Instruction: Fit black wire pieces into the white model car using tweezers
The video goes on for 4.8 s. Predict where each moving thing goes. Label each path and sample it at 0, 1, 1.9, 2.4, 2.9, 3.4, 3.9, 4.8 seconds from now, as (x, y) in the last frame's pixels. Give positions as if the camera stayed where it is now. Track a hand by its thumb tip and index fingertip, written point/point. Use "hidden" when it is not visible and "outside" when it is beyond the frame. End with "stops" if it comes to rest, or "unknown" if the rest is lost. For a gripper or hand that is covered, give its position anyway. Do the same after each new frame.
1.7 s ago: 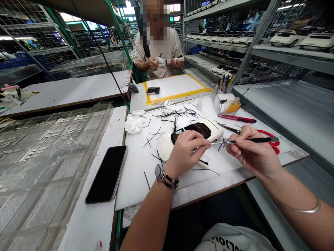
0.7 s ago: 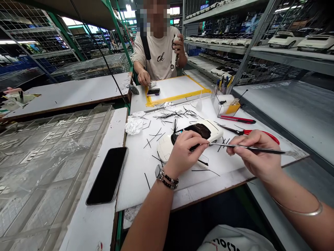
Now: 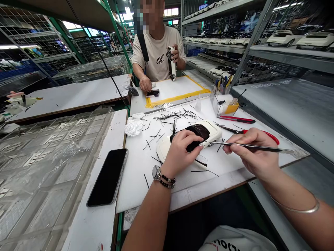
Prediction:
metal tweezers: (249, 146) (265, 133) (318, 149) (305, 147) (289, 144) (272, 141) (269, 143) (274, 143)
red-handled scissors: (250, 134) (248, 135) (282, 155) (276, 154) (269, 154) (260, 154) (259, 154) (264, 154)
left hand: (202, 146)/(204, 142) (200, 150)/(200, 153) (199, 148)/(194, 150) stops
right hand: (231, 148)/(241, 147) (254, 142)/(253, 141) (286, 160)/(298, 158) unknown

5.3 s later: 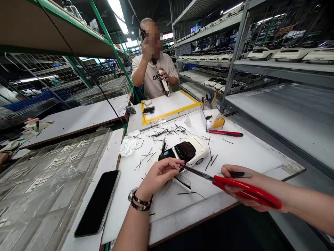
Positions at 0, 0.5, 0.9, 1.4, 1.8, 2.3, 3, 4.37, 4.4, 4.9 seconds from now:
metal tweezers: (236, 174) (237, 176) (237, 174) (239, 177) (265, 181) (250, 143) (213, 154) stops
red-handled scissors: (230, 186) (230, 186) (230, 185) (228, 187) (245, 188) (235, 147) (231, 148) stops
small white glue bottle: (188, 121) (188, 121) (188, 121) (188, 121) (188, 121) (188, 121) (188, 121) hidden hidden (212, 122)
left hand: (180, 171)/(180, 172) (180, 172)/(180, 173) (181, 172)/(180, 174) (180, 173)/(180, 173) (182, 180)/(182, 184) (186, 183)/(184, 187) (194, 193)/(175, 191) (173, 182)/(179, 189) (172, 182)/(179, 189) (159, 171)/(177, 185)
right hand: (221, 180)/(232, 179) (221, 181)/(231, 180) (220, 181)/(230, 180) (223, 183)/(233, 181) (241, 181)/(256, 181) (244, 150)/(247, 149) (197, 132)/(196, 120) unknown

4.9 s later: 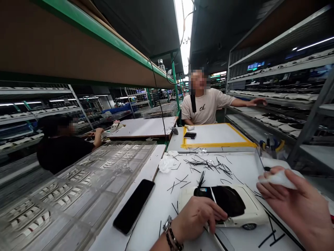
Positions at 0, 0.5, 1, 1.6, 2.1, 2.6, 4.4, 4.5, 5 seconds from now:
small white glue bottle: (281, 179) (278, 204) (248, 211) (240, 209) (239, 208) (238, 207) (235, 164) stops
left hand: (205, 207)/(217, 237) (204, 202)/(215, 236) (211, 198)/(211, 225) (213, 202)/(211, 226) stops
right hand: (278, 170)/(276, 176) (259, 194)/(256, 198) (236, 208)/(239, 214) (230, 208)/(234, 213) (230, 208)/(233, 211) (231, 208)/(232, 211) (232, 162)/(235, 158) (238, 165)/(239, 158) (280, 227)/(269, 220)

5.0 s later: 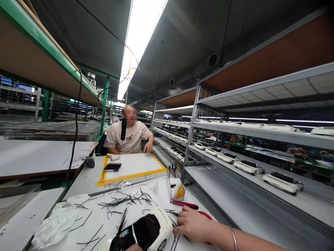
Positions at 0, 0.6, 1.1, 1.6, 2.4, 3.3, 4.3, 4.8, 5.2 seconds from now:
metal tweezers: hidden (195, 222) (178, 244) (178, 249) outside outside (176, 247) outside outside
right hand: (181, 237)/(176, 235) (191, 223)/(193, 225) (170, 244)/outside (167, 245)/outside outside outside (171, 246)/outside (174, 247)/outside (170, 250)/outside

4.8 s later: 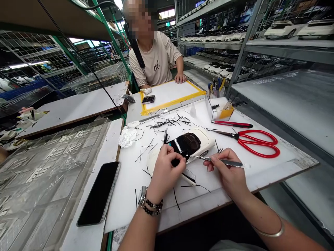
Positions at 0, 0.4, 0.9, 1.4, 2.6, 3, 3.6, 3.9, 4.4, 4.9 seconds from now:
metal tweezers: (219, 161) (218, 163) (219, 163) (219, 160) (233, 157) stops
small white glue bottle: (193, 111) (193, 111) (193, 111) (193, 111) (193, 111) (192, 109) (262, 146) (259, 153) (200, 156) (197, 159)
left hand: (183, 158)/(183, 164) (183, 158)/(183, 164) (183, 158)/(182, 165) (181, 158)/(185, 158) stops
right hand: (212, 157)/(217, 161) (208, 159)/(213, 161) (209, 159)/(214, 161) (210, 156)/(215, 160) (206, 122)/(201, 113) (188, 106)/(192, 104) (249, 143)/(265, 133) (247, 147)/(245, 139) (192, 148)/(198, 152) (191, 150)/(195, 153)

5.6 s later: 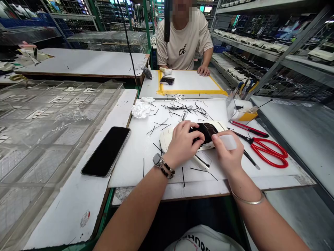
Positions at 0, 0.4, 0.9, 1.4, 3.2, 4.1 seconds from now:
metal tweezers: (248, 157) (248, 157) (248, 157) (248, 157) hidden (241, 145)
small white glue bottle: (227, 142) (227, 142) (257, 141) (230, 103) (218, 105) (218, 105)
right hand: (213, 136)/(214, 140) (213, 136)/(215, 140) (242, 132)/(241, 136) (222, 101)/(231, 99) unknown

